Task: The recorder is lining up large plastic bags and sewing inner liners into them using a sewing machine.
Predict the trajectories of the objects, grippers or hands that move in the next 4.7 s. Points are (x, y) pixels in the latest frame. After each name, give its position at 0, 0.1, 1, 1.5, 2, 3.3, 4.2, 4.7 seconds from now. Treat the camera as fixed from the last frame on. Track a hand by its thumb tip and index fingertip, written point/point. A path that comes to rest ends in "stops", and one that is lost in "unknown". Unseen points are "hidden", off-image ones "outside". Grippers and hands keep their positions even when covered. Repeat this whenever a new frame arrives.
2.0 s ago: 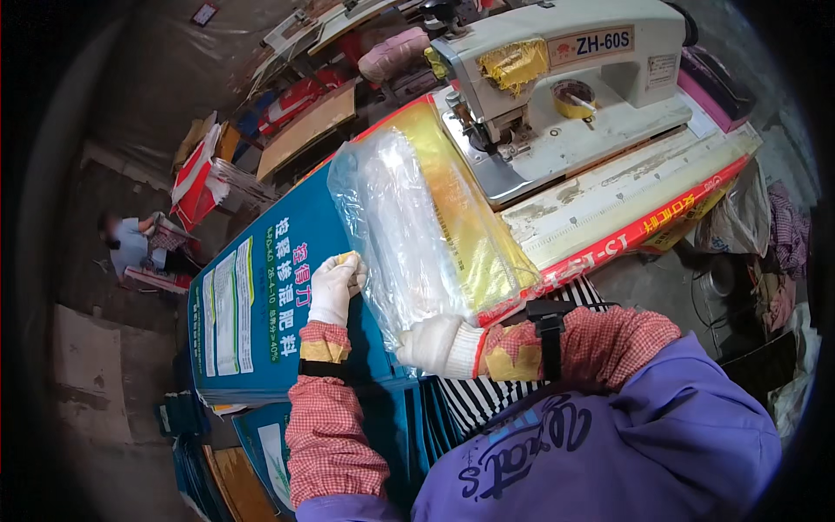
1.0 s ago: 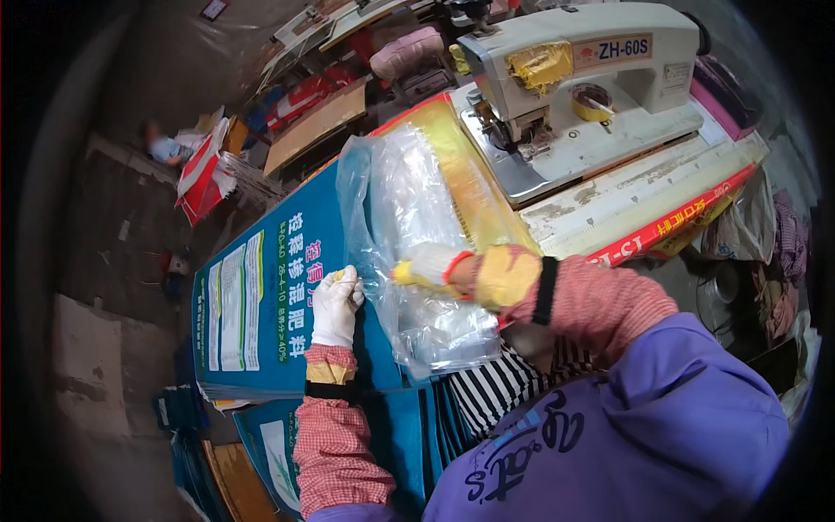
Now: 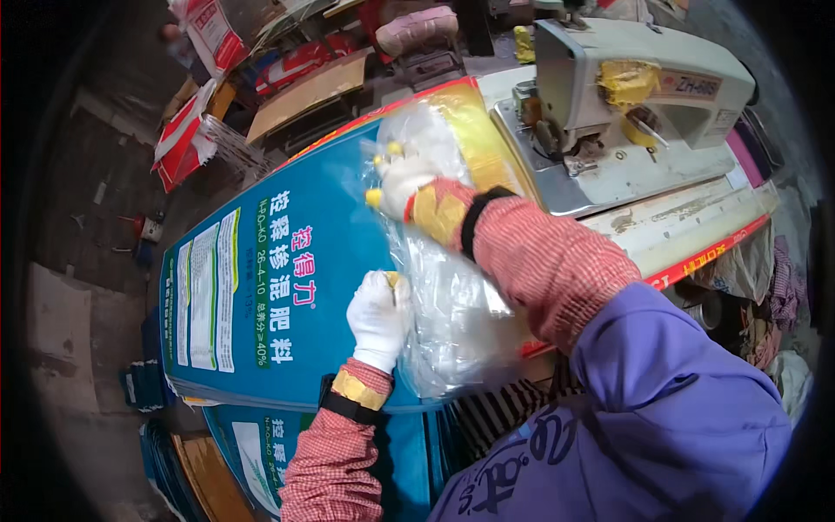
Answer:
teal fertilizer bag with clear liner: (284, 281) (286, 280) (308, 277) (298, 335) (303, 306) (375, 287) (467, 319) (472, 296)
left hand: (403, 282)/(391, 282) (401, 281)/(390, 282) (206, 286)/(214, 292) (262, 309)/(260, 319) (440, 459)/(442, 458) outside (459, 24)/(452, 29) (440, 11)/(433, 13)
right hand: (374, 186)/(385, 152) (382, 219)/(387, 182) (432, 194)/(433, 182) (360, 350)/(357, 344) (384, 160)/(382, 138) (408, 397)/(403, 378) (595, 279)/(596, 242) (546, 281)/(551, 268)

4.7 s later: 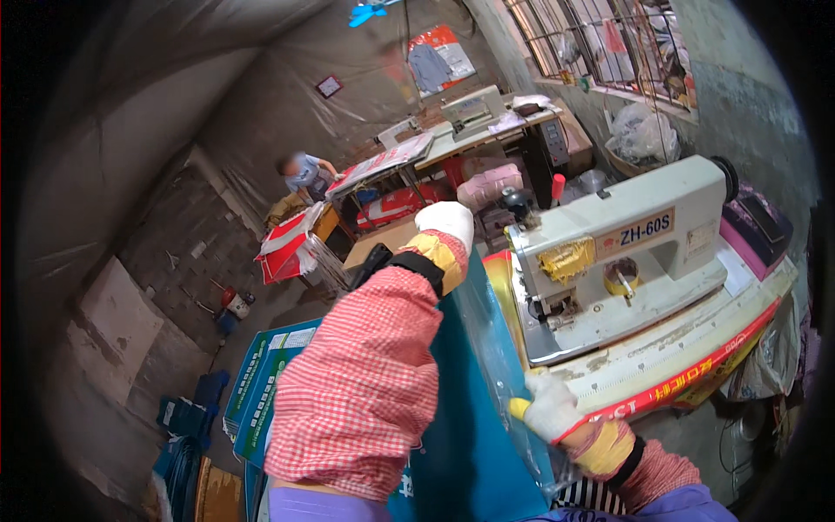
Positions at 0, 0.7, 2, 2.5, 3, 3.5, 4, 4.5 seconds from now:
teal fertilizer bag with clear liner: (457, 405) (481, 429) (476, 425) (479, 420) stops
left hand: (459, 222)/(459, 220) (509, 305)/(520, 295) (509, 314)/(503, 307) (512, 299)/(521, 282) (518, 321)/(522, 294) (519, 315)/(525, 297) (514, 310)/(525, 293) (509, 303)/(515, 301)
right hand: (514, 404)/(522, 397) (581, 437)/(579, 434) (583, 452)/(582, 447) (582, 453)/(580, 442) (580, 446)/(576, 429) (582, 448)/(576, 425) (580, 447)/(577, 426) (579, 442)/(582, 442)

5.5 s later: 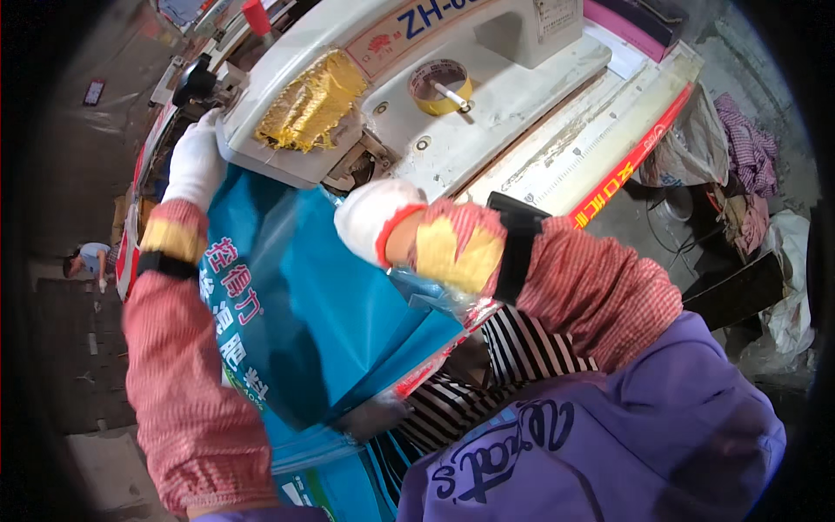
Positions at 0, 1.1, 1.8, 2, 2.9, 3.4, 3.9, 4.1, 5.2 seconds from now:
teal fertilizer bag with clear liner: (294, 307) (262, 297) (300, 321) (292, 317) (249, 282) (273, 307) (263, 305) (258, 284) (353, 349)
left hand: (226, 136)/(234, 112) (364, 516)/(301, 490) (455, 473)/(443, 469) (475, 473)/(461, 470) (399, 423)/(377, 414) (456, 438)/(445, 435) (461, 445)/(440, 446) (485, 381)/(482, 372) (441, 221)/(428, 199)
right hand: (378, 226)/(379, 225) (354, 226)/(348, 215) (386, 215)/(386, 199) (410, 247)/(417, 231) (361, 218)/(365, 238) (404, 268)/(387, 277) (399, 262)/(377, 279) (260, 267)/(253, 289) (432, 294)/(433, 289)

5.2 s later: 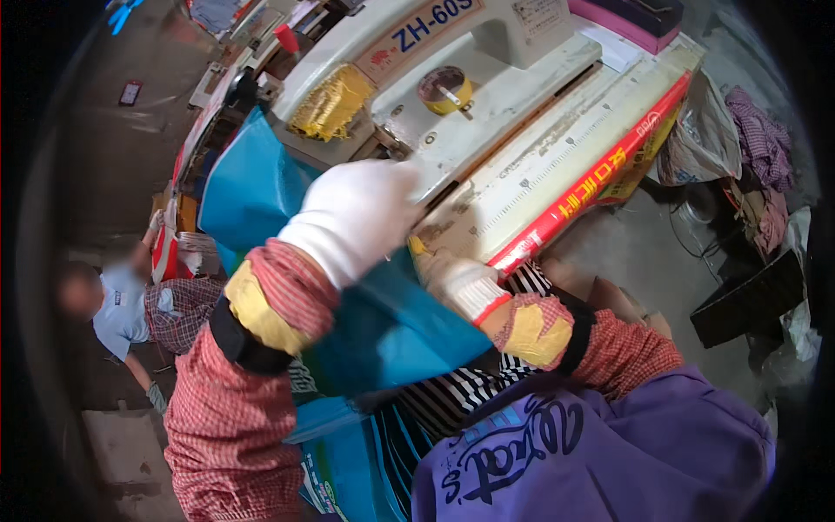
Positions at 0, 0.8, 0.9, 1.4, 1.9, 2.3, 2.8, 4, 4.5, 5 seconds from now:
teal fertilizer bag with clear liner: (352, 320) (294, 310) (296, 310) (265, 269) (220, 234) (173, 300) (198, 310) (269, 373) (278, 405) (259, 451)
left hand: (416, 204)/(406, 188) (413, 326)/(413, 297) (419, 333)/(421, 309) (426, 316)/(409, 303) (344, 254)/(340, 257) (173, 390)/(157, 388) (192, 357)/(192, 347) (291, 448)/(261, 431) (244, 477)/(252, 474) (360, 509)/(361, 499)
right hand: (428, 278)/(430, 274) (401, 263)/(419, 281) (401, 273)/(421, 287) (396, 249)/(411, 239) (381, 261)/(369, 240) (343, 257)/(342, 248) (326, 185)/(313, 146) (208, 269)/(193, 269) (331, 307)/(329, 266) (356, 330)/(354, 323)

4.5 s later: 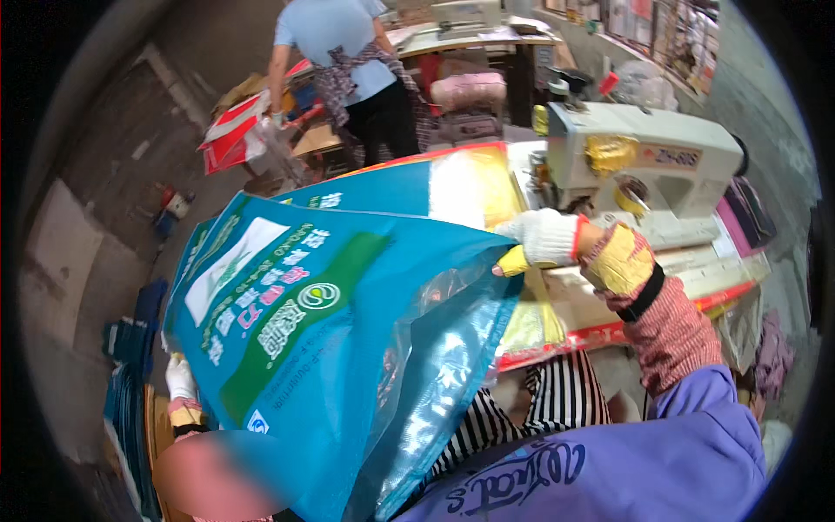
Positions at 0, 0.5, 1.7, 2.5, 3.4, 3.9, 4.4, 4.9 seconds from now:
teal fertilizer bag with clear liner: (326, 320) (296, 355) (242, 416) (292, 390) (302, 484) (307, 443) (303, 451) (303, 451)
teal fertilizer bag with clear liner: (365, 193) (365, 193) (365, 193) (365, 193) (365, 193) (365, 193) (365, 193) (325, 267)
left hand: (181, 351)/(191, 355) (316, 478)/(319, 467) (338, 489)/(342, 492) (338, 501)/(330, 485) outside (347, 511)/(363, 514) (389, 376)/(379, 368) (419, 262)/(417, 265)
right hand: (498, 276)/(498, 244) (469, 310)/(461, 304) (394, 367)/(379, 354) (419, 330)/(393, 322) (374, 385)/(385, 375) (412, 375)/(418, 366) (440, 412)/(442, 404) (467, 287)/(465, 281)

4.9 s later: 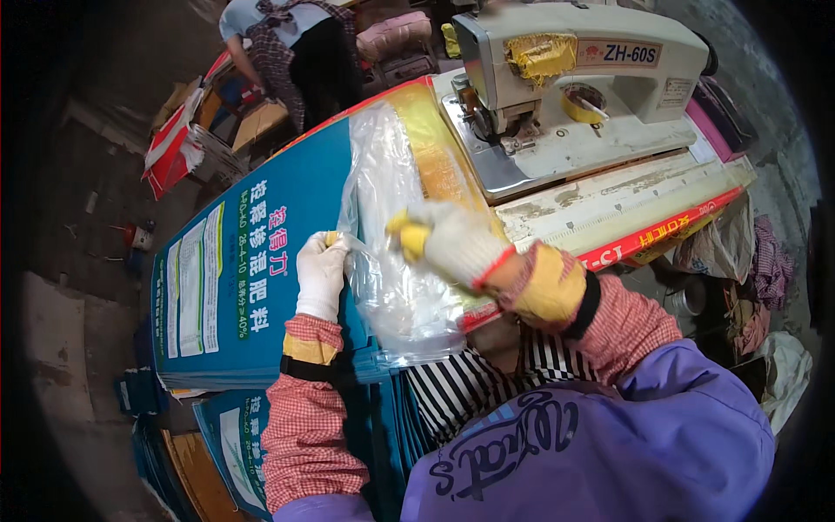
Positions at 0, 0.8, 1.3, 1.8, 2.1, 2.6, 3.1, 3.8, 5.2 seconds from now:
teal fertilizer bag with clear liner: (267, 268) (252, 267) (276, 298) (271, 315) (289, 326) (293, 330) (310, 274) (320, 282) (399, 319)
left hand: (346, 237)/(346, 240) (295, 261)/(291, 268) (213, 287)/(214, 297) (395, 478)/(398, 473) (367, 286)/(363, 241) (281, 161)/(288, 150) outside (340, 25)/(334, 25) (445, 153)/(448, 150)
right hand: (397, 254)/(397, 245) (366, 280)/(391, 271) (373, 417)/(362, 416) (348, 196)/(349, 159) (290, 235)/(289, 208) (290, 286)/(291, 268) (453, 366)/(450, 363) (473, 275)/(475, 246) (580, 313)/(576, 325)

